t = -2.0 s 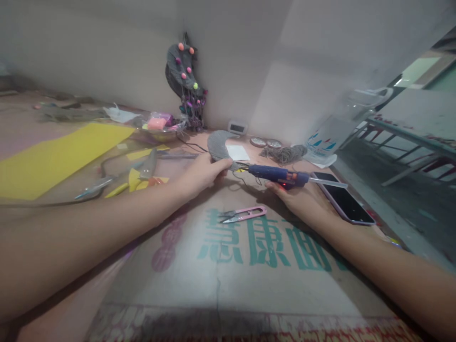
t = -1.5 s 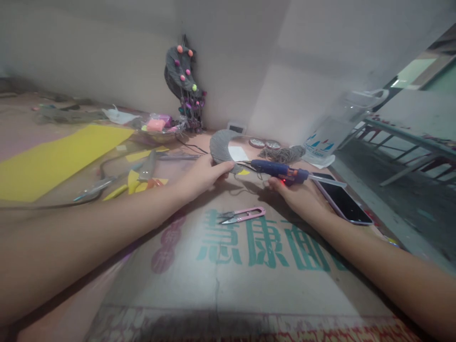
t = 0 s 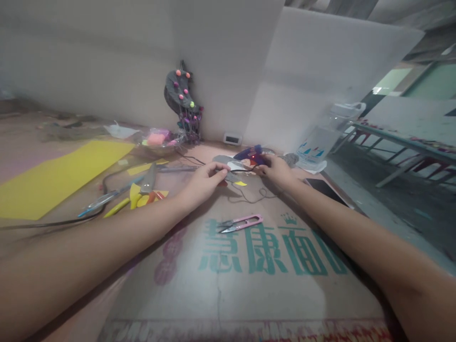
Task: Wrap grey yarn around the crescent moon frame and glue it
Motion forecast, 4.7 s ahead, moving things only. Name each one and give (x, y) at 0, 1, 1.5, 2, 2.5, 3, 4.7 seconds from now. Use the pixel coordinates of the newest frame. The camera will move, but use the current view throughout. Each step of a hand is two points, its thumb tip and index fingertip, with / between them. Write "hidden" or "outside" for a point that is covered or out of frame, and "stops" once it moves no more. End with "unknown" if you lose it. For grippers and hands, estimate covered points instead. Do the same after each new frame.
grey yarn-wrapped crescent moon: (224, 162) (221, 160) (228, 161) (228, 163) (230, 162) (232, 167) (228, 165)
grey yarn strand: (249, 200) (249, 200) (250, 195) (255, 188) (252, 188) (253, 187) (256, 184)
left hand: (230, 171)/(231, 171) (228, 170)/(229, 170) (235, 189)/(237, 175) (238, 189)/(235, 179) (237, 179)/(235, 178) (242, 193)/(237, 181) (235, 177)/(228, 152)
right hand: (259, 166)/(257, 156) (254, 184)/(253, 187) (250, 189)/(247, 195) (258, 186)/(255, 190) (253, 188)/(250, 193) (254, 186)/(252, 191) (258, 181)/(257, 187)

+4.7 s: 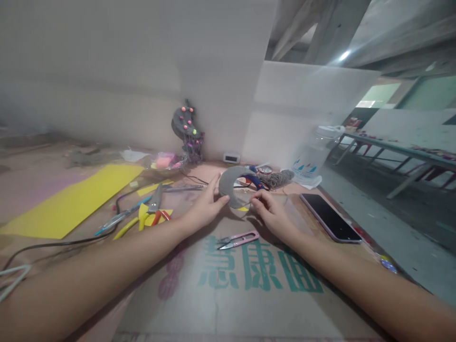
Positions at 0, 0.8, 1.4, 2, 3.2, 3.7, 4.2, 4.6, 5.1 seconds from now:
grey yarn-wrapped crescent moon: (226, 184) (226, 182) (223, 180) (225, 183) (228, 185) (228, 186) (227, 184) (224, 182) (216, 192)
grey yarn strand: (250, 201) (246, 206) (246, 200) (252, 204) (247, 200) (246, 206) (255, 197) (248, 206) (237, 213)
left hand: (231, 195)/(225, 172) (231, 196)/(227, 191) (231, 193)/(224, 192) (234, 195)/(227, 194) (235, 198)/(230, 197) (235, 198)/(230, 198) (236, 198)/(232, 197) (234, 196)/(231, 192) (230, 196)/(228, 194)
right hand: (252, 198)/(253, 204) (247, 209)/(246, 213) (249, 200)/(244, 195) (257, 197)/(253, 198) (254, 207)/(247, 198) (250, 210)/(245, 213) (258, 202)/(255, 202) (252, 209)/(251, 213) (242, 221)/(240, 222)

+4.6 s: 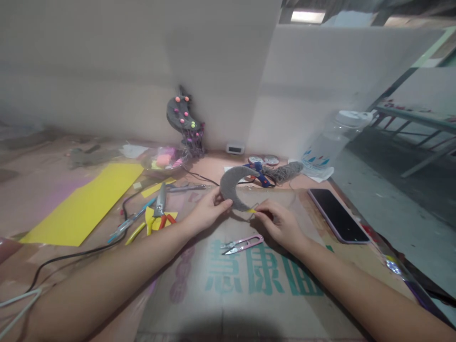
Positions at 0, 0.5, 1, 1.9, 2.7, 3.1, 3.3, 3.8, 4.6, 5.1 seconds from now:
grey yarn-wrapped crescent moon: (227, 184) (219, 194) (214, 183) (213, 182) (215, 181) (212, 182) stops
blue hot glue gun: (256, 171) (256, 171) (256, 171) (253, 170) (269, 166) (274, 200) (265, 211) (260, 215) stops
grey yarn strand: (252, 215) (241, 223) (249, 214) (238, 218) stops
left hand: (237, 201)/(234, 193) (233, 199)/(232, 194) (223, 188)/(220, 203) (229, 188)/(221, 200) (230, 189)/(221, 200) (226, 190)/(219, 205) stops
right hand: (257, 212)/(255, 215) (246, 225)/(244, 225) (267, 206)/(265, 205) (251, 176)/(256, 171) (266, 178)/(263, 181) (265, 205)/(264, 212) (254, 220)/(256, 221) (251, 225)/(259, 227) stops

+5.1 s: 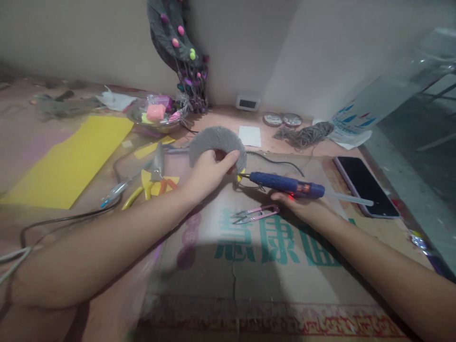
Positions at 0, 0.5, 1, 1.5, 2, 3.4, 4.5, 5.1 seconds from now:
grey yarn-wrapped crescent moon: (219, 139) (219, 139) (220, 139) (220, 139) (223, 141) (224, 139) (227, 143) (229, 145)
blue hot glue gun: (285, 185) (287, 182) (289, 180) (288, 176) (309, 138) (277, 132) stops
grey yarn strand: (255, 188) (255, 188) (255, 188) (255, 188) (255, 188) (251, 191) (256, 180) (257, 178)
left hand: (239, 151)/(233, 169) (239, 150)/(233, 169) (239, 151)/(234, 166) (239, 149)/(232, 166) (242, 151)/(234, 169) (242, 150)/(233, 167) (247, 156)/(237, 170) (249, 159)/(238, 173)
right hand: (267, 193)/(273, 194) (268, 190)/(276, 192) (270, 186)/(276, 188) (271, 180)/(271, 180) (298, 146)/(293, 152) (244, 182)/(241, 169) (255, 169)/(255, 173) (255, 169)/(255, 175)

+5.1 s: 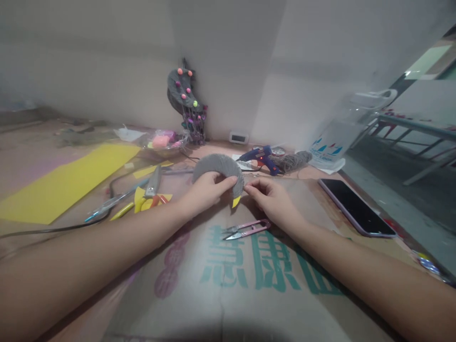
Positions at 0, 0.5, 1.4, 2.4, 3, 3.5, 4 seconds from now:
grey yarn-wrapped crescent moon: (220, 164) (224, 166) (238, 160) (237, 161) stops
grey yarn strand: (245, 190) (248, 188) (253, 183) (250, 183) (248, 184) (238, 185) (238, 186)
left hand: (238, 176)/(229, 190) (243, 181)/(229, 197) (240, 205)/(252, 188) (240, 201)/(248, 187) (245, 199)/(246, 188) (237, 177)/(237, 187) (242, 183)/(235, 198)
right hand: (244, 186)/(245, 193) (248, 182)/(243, 184) (252, 179)/(255, 188) (249, 182)/(251, 190) (248, 182)/(251, 191) (253, 179)/(256, 191) (251, 179)/(253, 190)

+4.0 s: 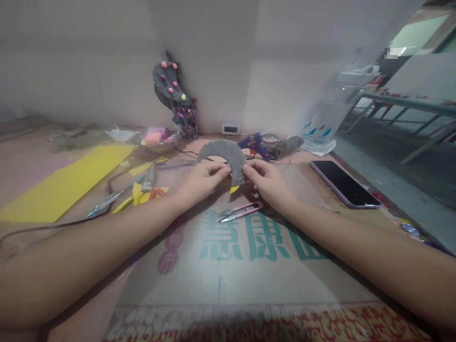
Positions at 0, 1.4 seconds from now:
grey yarn-wrapped crescent moon: (225, 150) (216, 149)
left hand: (234, 169)/(228, 184) (231, 163)/(222, 177)
right hand: (241, 164)/(245, 175) (234, 178)/(235, 186)

